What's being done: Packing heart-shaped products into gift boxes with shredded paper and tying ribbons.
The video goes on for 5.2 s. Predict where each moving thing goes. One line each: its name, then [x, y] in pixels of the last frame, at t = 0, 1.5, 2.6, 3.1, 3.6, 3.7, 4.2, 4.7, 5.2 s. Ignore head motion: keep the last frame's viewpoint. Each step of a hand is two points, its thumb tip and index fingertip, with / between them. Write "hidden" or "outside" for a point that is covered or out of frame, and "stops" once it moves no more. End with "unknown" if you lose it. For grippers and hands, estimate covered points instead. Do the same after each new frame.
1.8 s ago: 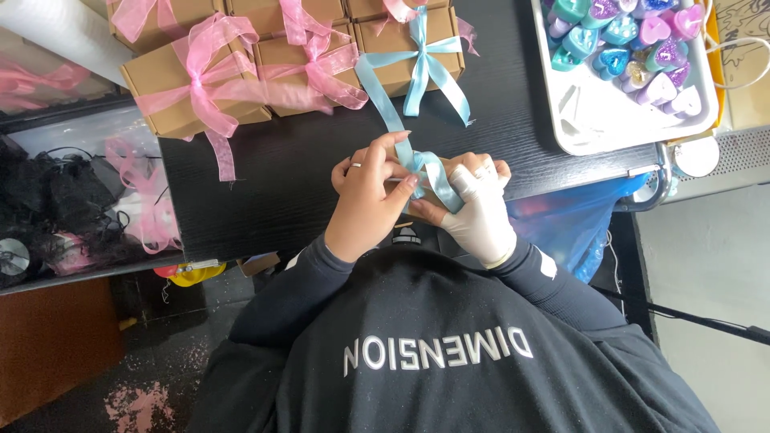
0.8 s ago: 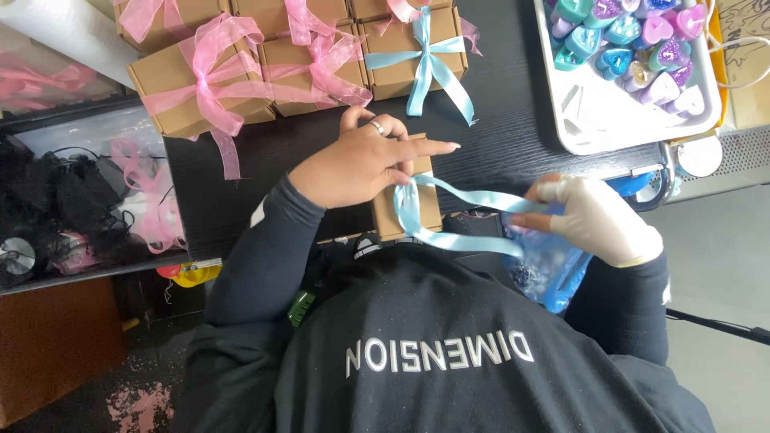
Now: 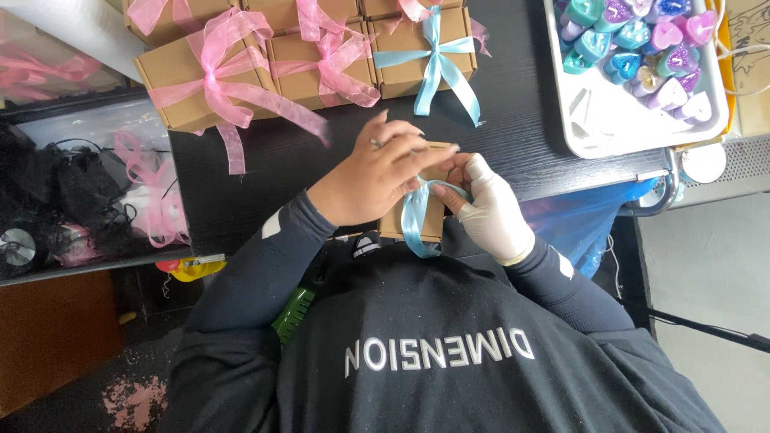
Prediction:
small brown cardboard gift box: [416, 192] [422, 193] [415, 184] [413, 182] [408, 182] [409, 181] [400, 179] stops
light blue satin ribbon: [419, 198] [417, 190] [408, 181] [406, 177] [403, 181] [404, 180] [395, 179] stops
left hand: [421, 182]/[452, 151] [382, 227]/[377, 209] [387, 194]/[369, 180] [367, 188]/[358, 185] [373, 234]/[375, 228] [369, 232]/[370, 226] [375, 234]/[375, 237] [402, 247]/[383, 240] [411, 212]/[381, 188]
right hand: [435, 190]/[444, 166] [435, 198]/[418, 187] [429, 186]/[411, 177] [422, 192]/[404, 181] [422, 186]/[413, 179] [423, 185]/[412, 177] [393, 189]/[406, 181] [398, 189]/[404, 178] [402, 187]/[405, 178]

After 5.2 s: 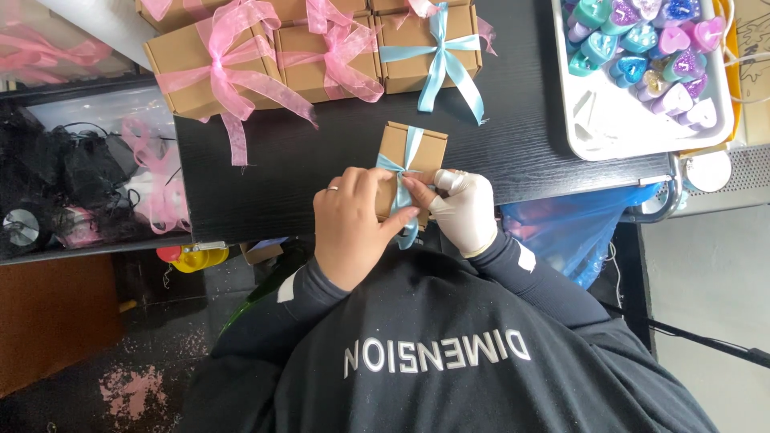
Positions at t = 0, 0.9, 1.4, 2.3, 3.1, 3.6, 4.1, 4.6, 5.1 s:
small brown cardboard gift box: [408, 176] [407, 175] [402, 185] [406, 185] [413, 189] [415, 188] [406, 183] [415, 194] [421, 197]
light blue satin ribbon: [403, 176] [401, 174] [397, 182] [411, 179] [423, 186] [424, 186] [410, 182] [420, 196] [423, 200]
left hand: [416, 211]/[388, 186] [366, 196]/[363, 181] [373, 209]/[367, 204] [405, 187]/[408, 176] [414, 195]/[414, 191] [412, 193]/[419, 130] [408, 189]/[417, 181] [410, 198]/[417, 200] [407, 202]/[420, 207]
right hand: [408, 186]/[412, 178] [410, 190]/[409, 178] [407, 198]/[409, 186] [412, 192]/[439, 169] [467, 176]/[455, 149] [432, 155]/[439, 122] [400, 231]/[408, 201] [437, 192]/[457, 175] [429, 199]/[450, 170]

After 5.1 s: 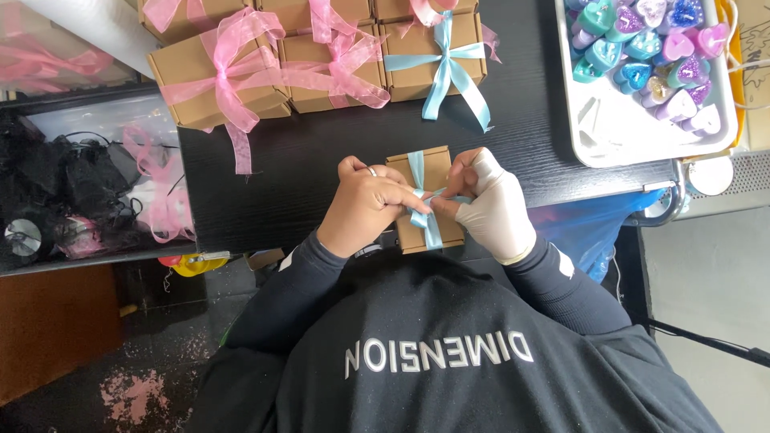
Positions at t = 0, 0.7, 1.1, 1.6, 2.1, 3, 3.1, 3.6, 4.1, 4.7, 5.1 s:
small brown cardboard gift box: [425, 200] [425, 210] [423, 212] [425, 213] [431, 205] [431, 199] [430, 198] [430, 168] [414, 117] [342, 37] [339, 27]
light blue satin ribbon: [426, 203] [427, 217] [424, 209] [425, 212] [430, 205] [431, 198] [430, 197] [429, 171] [415, 119] [340, 31] [332, 16]
brown gift box with pink bow: [220, 77] [220, 77] [220, 77] [220, 77] [220, 77] [220, 77] [220, 77] [220, 77] [220, 77] [220, 77] [207, 68]
left hand: [411, 205]/[424, 210] [413, 215]/[425, 211] [425, 216]/[429, 173] [395, 213]/[390, 144] [388, 207]/[384, 166] [392, 203]/[384, 166] [392, 202]/[384, 166] [374, 201]/[363, 168] [275, 208]/[267, 199] [270, 198]/[234, 174] [254, 115]/[121, 62]
right hand: [432, 202]/[454, 173] [434, 237]/[442, 197] [436, 213]/[449, 205] [458, 203]/[469, 206] [462, 198]/[469, 187] [489, 175]/[481, 184] [483, 172]/[473, 177] [434, 223]/[432, 152] [403, 174]/[399, 87] [341, 96]/outside [385, 140]/[409, 63]

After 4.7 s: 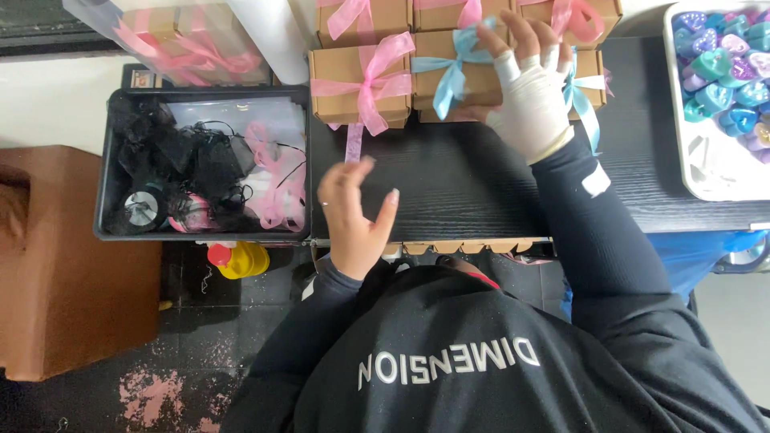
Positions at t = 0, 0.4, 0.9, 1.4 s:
brown gift box with pink bow: [361, 84] [359, 80] [366, 66] [376, 66]
left hand: [396, 195]/[374, 169] [389, 123]/[305, 66] [382, 100]/[311, 55] [388, 103]/[302, 68]
right hand: [463, 117]/[486, 34] [497, 158]/[546, 93] [526, 151]/[571, 104] [530, 148]/[568, 110]

